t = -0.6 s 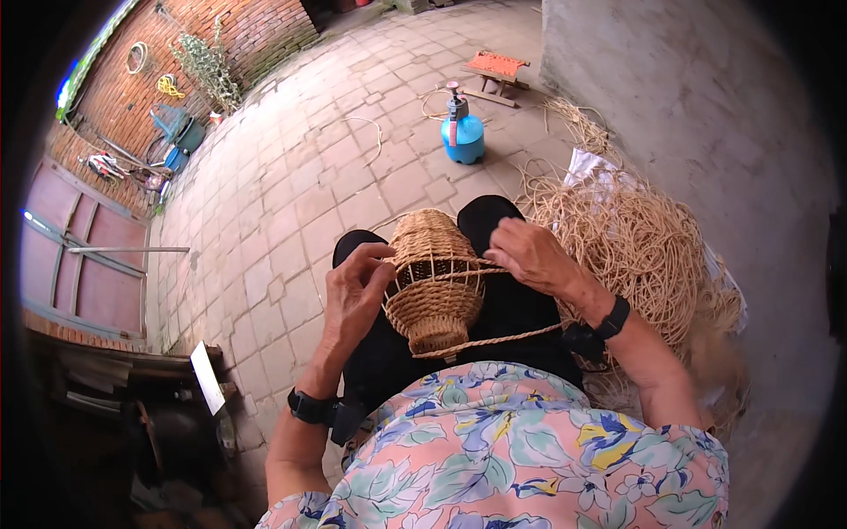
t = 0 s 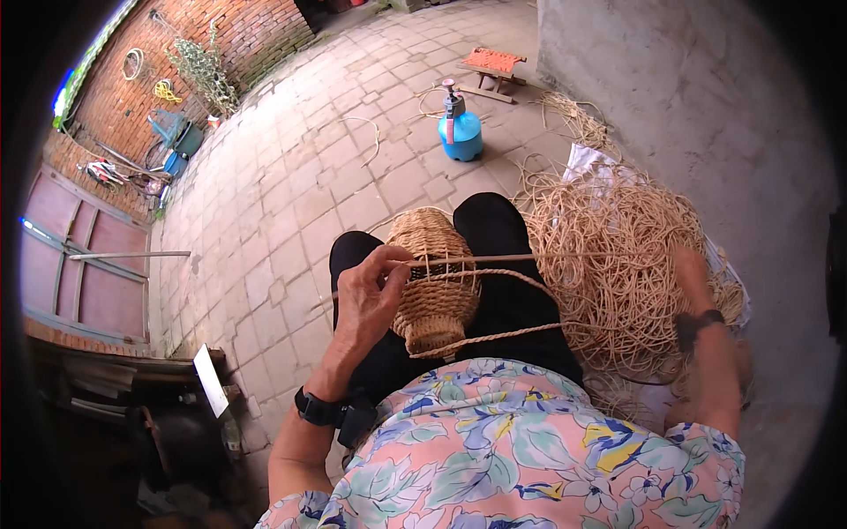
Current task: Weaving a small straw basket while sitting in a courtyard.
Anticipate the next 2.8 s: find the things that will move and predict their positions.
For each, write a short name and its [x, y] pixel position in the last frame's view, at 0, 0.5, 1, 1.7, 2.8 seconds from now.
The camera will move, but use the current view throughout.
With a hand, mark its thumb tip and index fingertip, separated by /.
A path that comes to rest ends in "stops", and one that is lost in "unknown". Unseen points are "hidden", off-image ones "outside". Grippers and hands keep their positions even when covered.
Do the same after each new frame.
small woven straw basket: [430, 278] [429, 279] [432, 279] [432, 279] [407, 223]
twisted straw weaving cord: [510, 259] [514, 284] [507, 271] [509, 290] [502, 230]
left hand: [401, 268]/[403, 259] [405, 267]/[410, 256] [421, 270]/[431, 264] [423, 269]/[431, 260] [439, 283]/[436, 272]
right hand: [675, 257]/[677, 259] [736, 293]/[736, 298] [553, 264]/[554, 261] [627, 245]/[630, 254] [452, 253]/[460, 246]

